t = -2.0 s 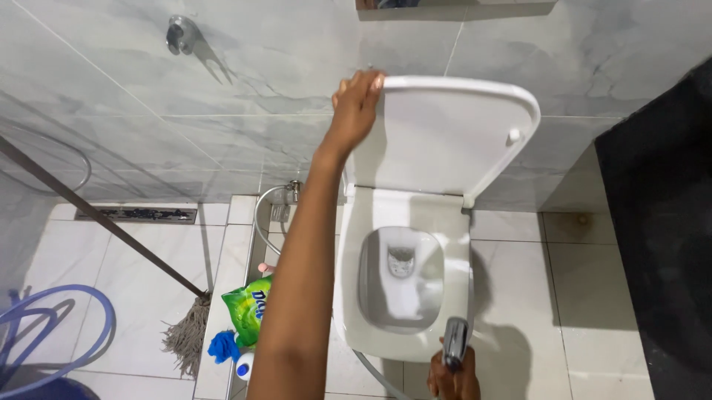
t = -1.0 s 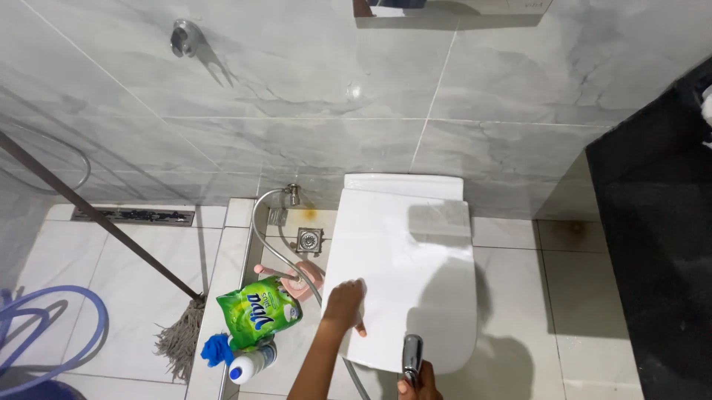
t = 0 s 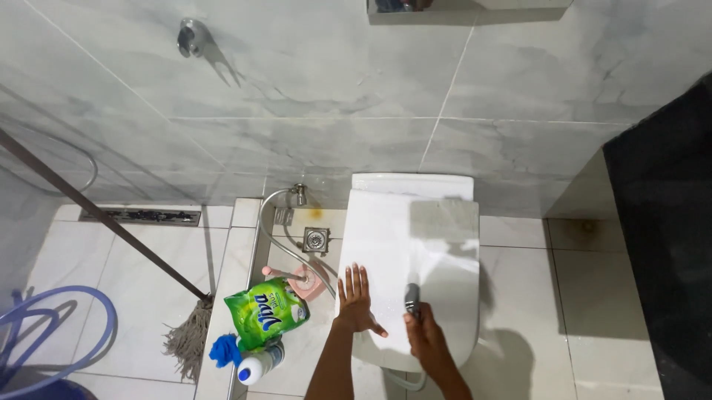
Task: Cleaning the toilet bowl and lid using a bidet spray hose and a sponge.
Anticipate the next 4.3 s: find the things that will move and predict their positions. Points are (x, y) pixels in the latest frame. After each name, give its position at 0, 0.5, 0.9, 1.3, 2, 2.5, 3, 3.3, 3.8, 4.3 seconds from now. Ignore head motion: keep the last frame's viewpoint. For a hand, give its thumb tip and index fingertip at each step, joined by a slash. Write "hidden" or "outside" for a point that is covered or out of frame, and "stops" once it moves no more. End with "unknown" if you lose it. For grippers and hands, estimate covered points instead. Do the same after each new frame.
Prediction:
chrome bidet sprayer with hose: (413, 302) (441, 294) (396, 272) (424, 270) (380, 311) (400, 290) (443, 270) (454, 269) (447, 301) (442, 325)
right hand: (405, 317)/(404, 317) (434, 304)/(431, 309) (396, 285)/(395, 286) (414, 289)/(414, 289) (393, 327)/(403, 290) (389, 319)/(397, 298) (437, 280)/(430, 284) (448, 278)/(440, 282) unknown

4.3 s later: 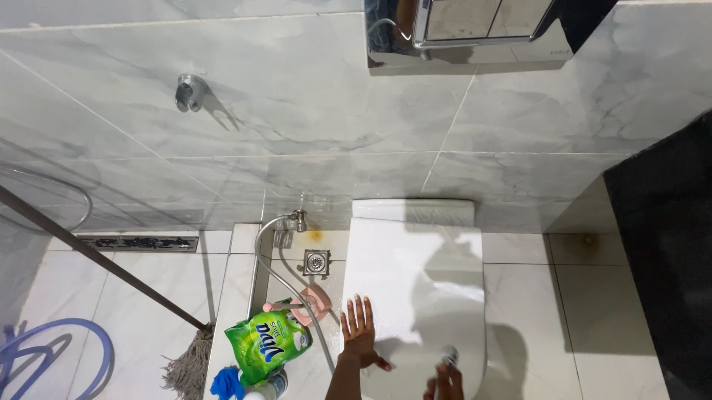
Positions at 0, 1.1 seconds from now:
chrome bidet sprayer with hose: (449, 359) (367, 349)
left hand: (391, 372)/(364, 300) (376, 323)/(368, 299)
right hand: (434, 356)/(435, 361) (369, 373)/(372, 358)

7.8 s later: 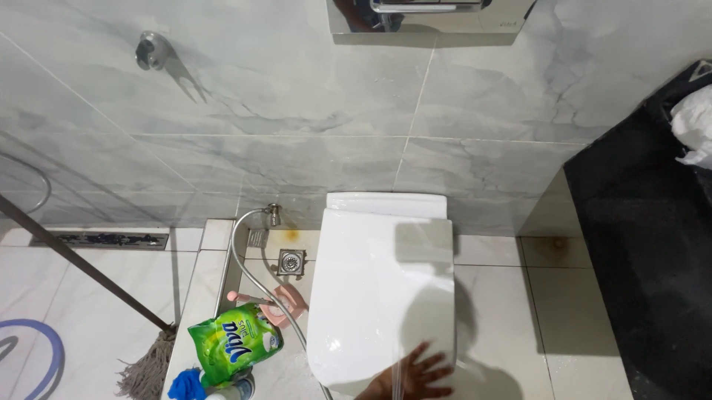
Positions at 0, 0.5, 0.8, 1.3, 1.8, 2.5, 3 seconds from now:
chrome bidet sprayer with hose: hidden hidden hidden (398, 306) (390, 303) (393, 316) (375, 308)
left hand: (401, 376)/(436, 368) (424, 370)/(446, 358) (429, 349)/(428, 305) (376, 300)/(392, 304) (384, 312)/(393, 340) (396, 328)/(395, 345) (375, 319)/(383, 336)

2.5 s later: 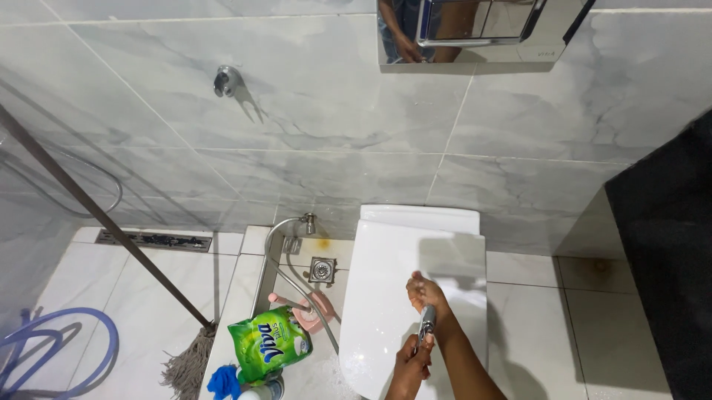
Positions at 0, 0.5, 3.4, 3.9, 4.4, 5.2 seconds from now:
chrome bidet sprayer with hose: (427, 323) (410, 314) hidden (416, 308) (434, 324) (458, 381)
left hand: (430, 335)/(428, 352) (410, 324)/(418, 341) unknown
right hand: (414, 274)/(415, 276) (413, 327)/(423, 306) (409, 347)/(421, 320) (413, 351)/(422, 322) (434, 341)/(416, 336) outside/(439, 399)

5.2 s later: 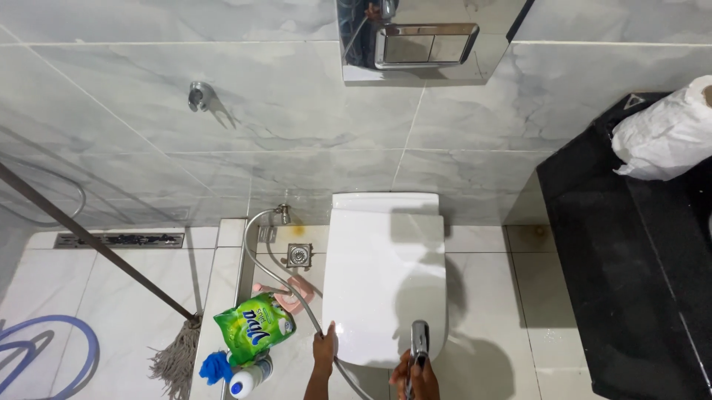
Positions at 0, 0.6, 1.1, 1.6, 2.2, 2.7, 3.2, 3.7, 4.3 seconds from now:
white toilet lid: (385, 287) (397, 284) (407, 224) (411, 217) (410, 221) (414, 215) (412, 226) stops
chrome bidet sprayer with hose: (419, 341) (415, 329) (409, 316) (391, 269) (421, 260) (431, 253) (505, 270) (420, 252) (377, 261)
left hand: (331, 320)/(321, 330) (329, 304)/(327, 327) (347, 206)/(310, 213) (348, 196)/(328, 194) (434, 248)/(414, 222) (420, 240)/(429, 205) (417, 248)/(417, 222) (396, 247)/(373, 216) (382, 234)/(356, 210)

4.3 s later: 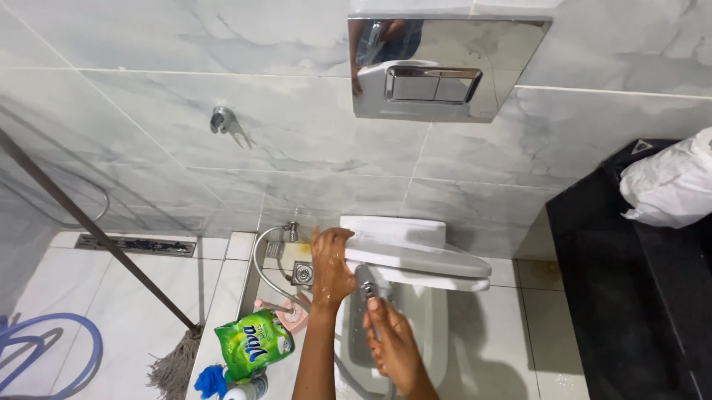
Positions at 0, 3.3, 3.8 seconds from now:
white toilet lid: (409, 252) (424, 195) (424, 195)
white toilet seat: (409, 276) (419, 206) (419, 206)
chrome bidet sprayer with hose: (368, 286) hidden (402, 321)
left hand: (375, 259)/(352, 234) (397, 171)/(362, 168) (397, 171)/(360, 169)

